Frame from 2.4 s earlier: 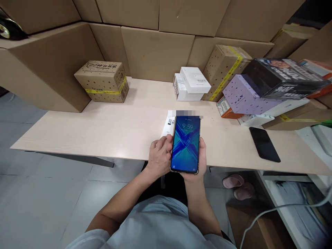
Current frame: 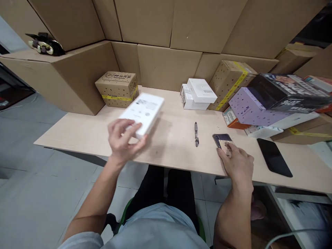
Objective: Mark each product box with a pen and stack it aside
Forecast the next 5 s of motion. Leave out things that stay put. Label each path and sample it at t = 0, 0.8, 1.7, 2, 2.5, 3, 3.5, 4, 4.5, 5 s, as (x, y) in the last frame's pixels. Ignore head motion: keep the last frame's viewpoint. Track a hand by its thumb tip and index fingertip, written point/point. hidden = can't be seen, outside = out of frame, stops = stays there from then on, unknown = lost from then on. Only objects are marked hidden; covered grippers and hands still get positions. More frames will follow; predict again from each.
white box with printed specs: (141, 114) (104, 74) stops
white Power Bank box: (202, 91) (200, 90) (170, 98) (161, 104) stops
Super Meal chocolate box: (191, 100) (191, 100) (191, 100) (191, 100) (189, 95) (183, 106) (167, 133) (172, 133) (176, 127) (175, 127)
left hand: (143, 134)/(140, 126) (168, 129)/(167, 129) (166, 133)/(166, 135) (167, 133)/(166, 136) (164, 132)/(163, 136) (159, 122)/(160, 120) (149, 121)/(158, 129) (152, 131)/(157, 131) (155, 138)/(155, 124) (153, 139)/(153, 126)
right hand: (219, 148)/(225, 145) (199, 107)/(210, 95) (171, 110)/(180, 100) (178, 106)/(186, 102) (188, 100)/(199, 95) unknown

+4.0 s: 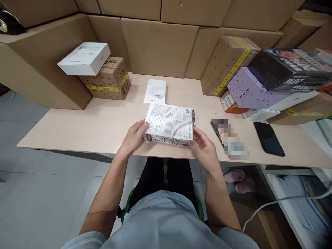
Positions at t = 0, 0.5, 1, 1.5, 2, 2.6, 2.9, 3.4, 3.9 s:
black pen: (193, 118) (193, 118) (193, 118) (193, 118) (193, 118) (193, 118) (195, 113) (219, 113) (209, 105)
Super Meal chocolate box: (169, 124) (173, 117) (173, 117) (176, 123) (167, 125) (164, 126) (163, 126) (171, 127) (176, 126)
left hand: (147, 123)/(153, 122) (151, 130)/(150, 115) (149, 131)/(148, 117) (145, 129)/(149, 124) (144, 128)/(146, 121) (141, 127)/(141, 120) (142, 128)/(142, 121) (154, 137)/(151, 122) (158, 142)/(159, 123)
right hand: (189, 140)/(191, 126) (190, 136)/(193, 127) (197, 132)/(193, 122) (208, 134)/(196, 124) (203, 134)/(191, 128) (190, 122)/(193, 115) (193, 121)/(190, 118) (215, 105)/(218, 110) (191, 106)/(194, 107)

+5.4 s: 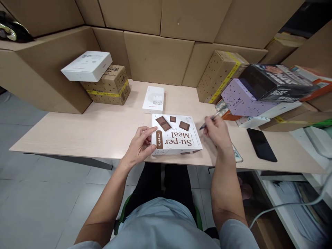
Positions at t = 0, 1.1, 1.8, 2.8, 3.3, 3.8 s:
phone with banknote case: (237, 154) (220, 137) (194, 153) (184, 143) (185, 144) (233, 139)
Super Meal chocolate box: (176, 133) (178, 135) (171, 135) (163, 133) (163, 135) (178, 133)
left hand: (155, 146)/(157, 128) (157, 143)/(158, 128) (157, 143)/(158, 128) (157, 143)/(158, 129) (157, 144)/(158, 129) (163, 152)/(168, 126)
right hand: (205, 116)/(205, 120) (215, 142)/(228, 134) (205, 144)/(177, 143) (195, 135)/(171, 132) (197, 134)/(172, 133) (229, 141)/(235, 133)

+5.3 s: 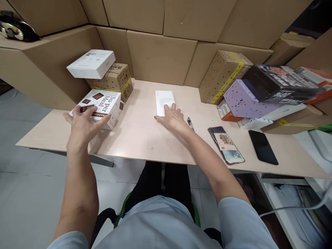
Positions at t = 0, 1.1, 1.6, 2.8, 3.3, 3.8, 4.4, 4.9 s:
black pen: (190, 123) (190, 123) (190, 123) (190, 123) (190, 123) (190, 123) (218, 121) (209, 123)
white Power Bank box: (165, 103) (171, 123) (183, 134) (175, 134) (176, 137) (171, 136) stops
left hand: (110, 117)/(101, 110) (166, 141)/(157, 127) (158, 144)/(162, 143) (147, 131)/(149, 129) (153, 134)/(149, 126) (152, 134)/(146, 125) stops
right hand: (155, 116)/(164, 111) (175, 147)/(173, 142) (209, 138)/(200, 133) (203, 145)/(195, 140) (195, 146)/(203, 130) (204, 134)/(205, 131) (215, 124)/(218, 121) (210, 127)/(208, 119)

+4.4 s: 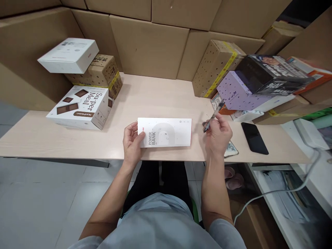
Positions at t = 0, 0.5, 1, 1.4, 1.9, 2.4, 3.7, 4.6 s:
phone with banknote case: (230, 147) (230, 147) (230, 147) (230, 147) (230, 147) (230, 147) (239, 144) (176, 144)
black pen: (214, 116) (205, 120) (196, 136) (197, 135) (210, 136) (194, 123) (191, 130) (191, 130)
white Power Bank box: (164, 133) (165, 132) (165, 132) (165, 131) (165, 131) (165, 131) (165, 130) (155, 131)
right hand: (210, 120)/(213, 116) (206, 122)/(203, 114) (186, 129)/(187, 125) (182, 129)/(182, 126) (198, 125)/(196, 126) (191, 131)/(192, 132) (256, 141)/(219, 125) (188, 134)/(167, 132)

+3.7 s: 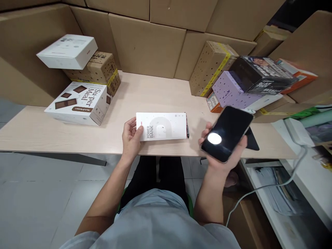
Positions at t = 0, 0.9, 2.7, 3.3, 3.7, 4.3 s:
phone with banknote case: (227, 134) (172, 136) (214, 130) (217, 136) stops
white Power Bank box: (161, 126) (153, 127) (63, 93) stops
black printed product box: (262, 74) (262, 74) (262, 74) (257, 74) (245, 76) (151, 118)
left hand: (142, 126)/(136, 119) (143, 127)/(137, 118) (49, 105)/(20, 103) (145, 128)/(147, 124) (140, 122)/(140, 119) (137, 123)/(133, 115)
right hand: (245, 134)/(213, 121) (183, 129)/(164, 127) (211, 132)/(220, 127) (248, 87)/(283, 74) (245, 118)/(267, 95) (165, 137)/(174, 112)

